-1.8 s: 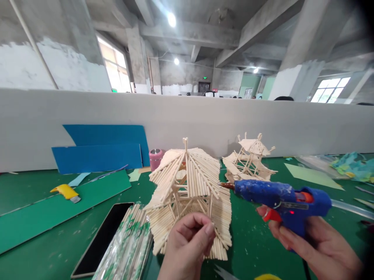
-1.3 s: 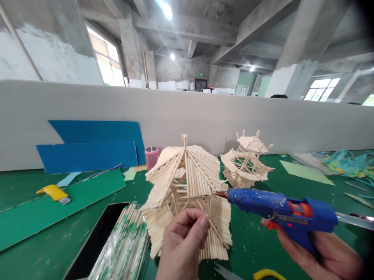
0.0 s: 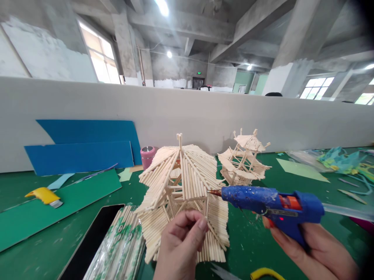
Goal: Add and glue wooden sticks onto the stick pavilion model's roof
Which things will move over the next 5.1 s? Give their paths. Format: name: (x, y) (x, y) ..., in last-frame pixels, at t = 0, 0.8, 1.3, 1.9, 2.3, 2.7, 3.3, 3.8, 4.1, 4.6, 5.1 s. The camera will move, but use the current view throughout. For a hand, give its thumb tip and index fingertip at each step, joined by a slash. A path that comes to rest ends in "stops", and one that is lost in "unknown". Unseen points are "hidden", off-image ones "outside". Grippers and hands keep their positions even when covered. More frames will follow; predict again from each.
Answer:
blue hot glue gun: (273, 206) (273, 206) (277, 213) (273, 203) (269, 234) (280, 229) stops
short wooden stick piece: hidden hidden hidden hidden hidden (219, 230) (212, 199) (206, 190) (205, 190) (207, 191) (208, 191)
left hand: (209, 218)/(205, 222) (210, 217)/(205, 221) (210, 217)/(205, 221) (209, 216)/(204, 221) (217, 221)/(210, 224) (223, 233)/(218, 239) (213, 223)/(214, 221) (212, 221)/(210, 217) (212, 221)/(209, 216) (211, 206)/(206, 201) (210, 205)/(206, 200)
right hand: (271, 234)/(264, 220) (270, 233)/(262, 218) (275, 237)/(267, 221) (276, 220)/(271, 220) (275, 234)/(270, 229) (234, 246)/(218, 229) (223, 211)/(212, 205) (216, 201)/(207, 192) (216, 202)/(206, 192) (224, 203)/(218, 194) (215, 191)/(214, 183)

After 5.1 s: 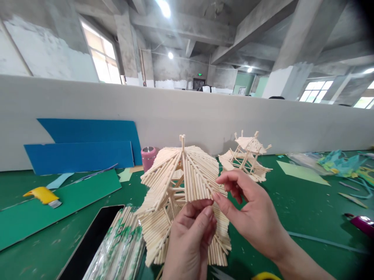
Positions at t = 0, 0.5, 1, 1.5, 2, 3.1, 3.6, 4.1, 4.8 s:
left hand: (214, 207)/(209, 202) (215, 208)/(209, 203) (217, 207)/(209, 203) (216, 200)/(210, 203) (217, 202)/(210, 203) (215, 203)/(209, 205) (210, 208)/(206, 214) (198, 237)/(208, 229) (201, 218)/(207, 202)
right hand: (218, 194)/(217, 185) (218, 195)/(217, 185) (223, 192)/(222, 183) (223, 197)/(222, 188) (222, 195)/(219, 185) (217, 195)/(216, 184) (231, 197)/(231, 198) (221, 208)/(213, 214) (218, 201)/(215, 209)

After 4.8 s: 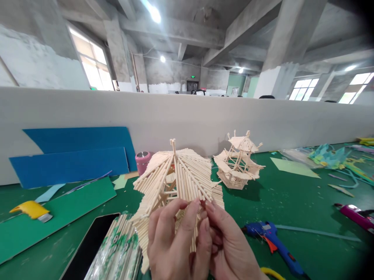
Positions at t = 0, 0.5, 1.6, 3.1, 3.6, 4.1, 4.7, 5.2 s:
right hand: (209, 202)/(207, 210) (203, 204)/(198, 202) (205, 206)/(201, 202) (211, 213)/(213, 228) unknown

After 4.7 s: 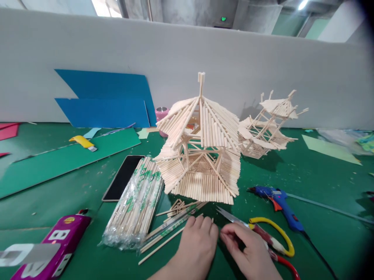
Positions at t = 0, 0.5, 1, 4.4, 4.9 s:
long wooden stick: (165, 243) (153, 252) (249, 227) hidden hidden
left hand: (210, 234)/(213, 238) (187, 224)/(191, 231) (234, 224)/(234, 230) (215, 207)/(223, 212) (221, 213)/(232, 217)
right hand: (223, 236)/(222, 239) (220, 236)/(220, 241) (237, 216)/(234, 219) unknown

